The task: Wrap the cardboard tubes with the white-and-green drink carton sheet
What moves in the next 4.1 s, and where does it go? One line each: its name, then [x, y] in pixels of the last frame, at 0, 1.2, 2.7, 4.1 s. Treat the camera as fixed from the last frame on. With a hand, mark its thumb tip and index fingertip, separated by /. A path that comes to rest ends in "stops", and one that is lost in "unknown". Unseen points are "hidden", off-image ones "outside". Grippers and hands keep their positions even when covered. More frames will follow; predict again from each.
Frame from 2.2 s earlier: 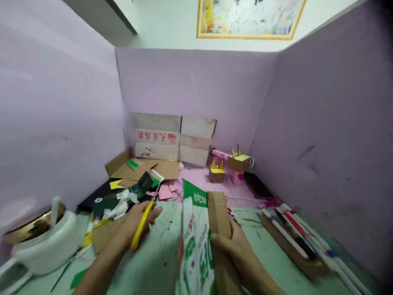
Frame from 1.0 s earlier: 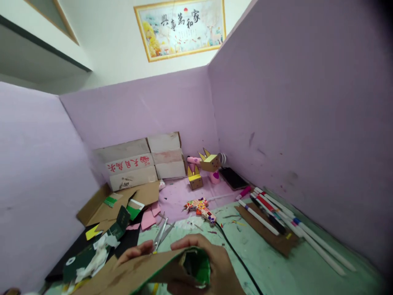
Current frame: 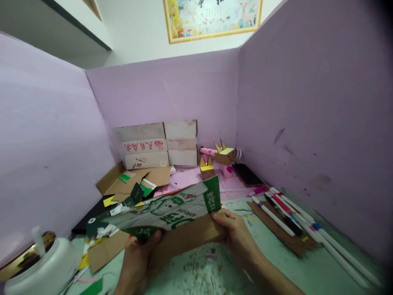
white-and-green drink carton sheet: [169, 213] [189, 210] [190, 192] [191, 192]
brown cardboard tube: [185, 238] [191, 245] [193, 230] [194, 234]
left hand: [163, 230]/[159, 225] [170, 233]/[168, 224] [159, 226]/[161, 229] [162, 243]/[167, 244]
right hand: [211, 213]/[210, 216] [208, 224]/[207, 216] [219, 208]/[221, 208] [223, 209]/[224, 209]

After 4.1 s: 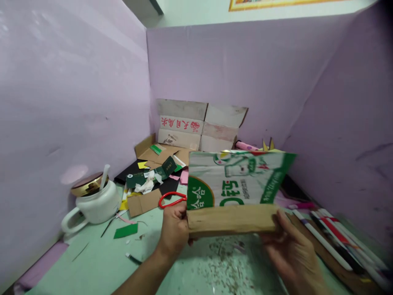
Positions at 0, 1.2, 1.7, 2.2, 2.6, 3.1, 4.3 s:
scissors with red and yellow handles: [175, 202] [191, 202] [194, 211] [198, 223] [203, 235] [201, 235] [196, 242]
white-and-green drink carton sheet: [236, 180] [278, 184] [277, 173] [248, 176] [240, 176] [243, 175] [238, 175]
brown cardboard tube: [233, 220] [281, 219] [284, 212] [274, 217] [271, 219] [274, 220] [268, 224]
left hand: [202, 217]/[206, 219] [180, 213]/[183, 217] unknown
right hand: [270, 209]/[272, 209] [281, 202]/[280, 207] [293, 201]/[284, 201] [279, 207]/[272, 204] [271, 210]/[268, 207] [275, 209]/[270, 206] [270, 212]/[263, 208]

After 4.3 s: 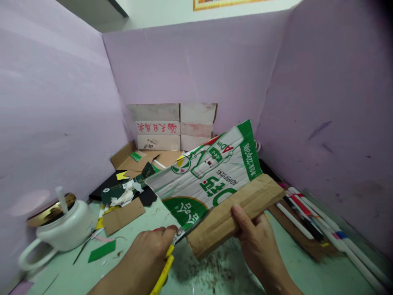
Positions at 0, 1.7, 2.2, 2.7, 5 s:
scissors with red and yellow handles: [171, 248] hidden [146, 198] [189, 171] hidden
white-and-green drink carton sheet: [208, 172] [255, 158] [215, 164] [226, 237] hidden
brown cardboard tube: [236, 215] [256, 199] [215, 213] [165, 239] hidden
right hand: [234, 203]/[233, 199] [258, 191]/[258, 190] unknown

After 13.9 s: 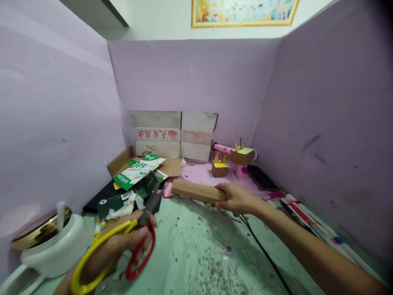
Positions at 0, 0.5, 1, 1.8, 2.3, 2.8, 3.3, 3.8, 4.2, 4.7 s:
scissors with red and yellow handles: [135, 231] [145, 216] [154, 218] stops
brown cardboard tube: [200, 193] [209, 231] [209, 237] [223, 231] [225, 232] [223, 224] [223, 220] [211, 222] [212, 225] [208, 224]
left hand: [153, 226]/[157, 226] [147, 214]/[144, 200] [179, 255]/[180, 224] [208, 261]/[204, 232] [208, 256]/[203, 234] [210, 258]/[210, 240] [208, 253]/[204, 237] [199, 252]/[197, 233] [181, 234]/[181, 222] [181, 235]/[179, 223]
right hand: [216, 208]/[211, 196] [230, 232]/[221, 227] [235, 230]/[228, 222] [231, 232]/[220, 213] [239, 207]/[231, 204] [226, 221]/[220, 214] [220, 227]/[219, 215] [251, 196]/[245, 195] [235, 210]/[236, 202] [234, 211]/[234, 206]

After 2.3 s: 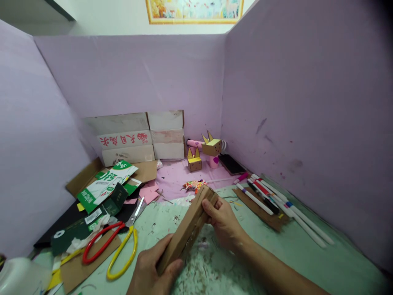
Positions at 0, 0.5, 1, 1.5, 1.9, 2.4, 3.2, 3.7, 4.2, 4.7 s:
brown cardboard tube: [188, 229] [185, 223] [185, 218] [176, 223] [175, 226] [173, 226] [137, 206] [158, 221] [163, 223] [164, 224]
colorful patterned glue gun: [195, 187] [195, 187] [195, 187] [195, 187] [195, 187] [195, 187] [192, 188] [203, 200] [193, 232] [188, 237]
left hand: [179, 257]/[176, 236] [180, 259]/[182, 239] [175, 256]/[178, 238] [167, 258]/[169, 237] [148, 244]/[153, 229] [149, 246]/[150, 232] [118, 226]/[116, 222] [145, 236]/[144, 229] [153, 240]/[151, 230] [154, 241]/[152, 230]
right hand: [201, 201]/[198, 199] [189, 219]/[189, 211] [185, 225]/[188, 212] [213, 187]/[211, 187] [201, 204]/[204, 195] [202, 205]/[203, 199] [198, 197]/[202, 196] [211, 212]/[215, 222] [204, 251]/[201, 241] [200, 256]/[203, 256]

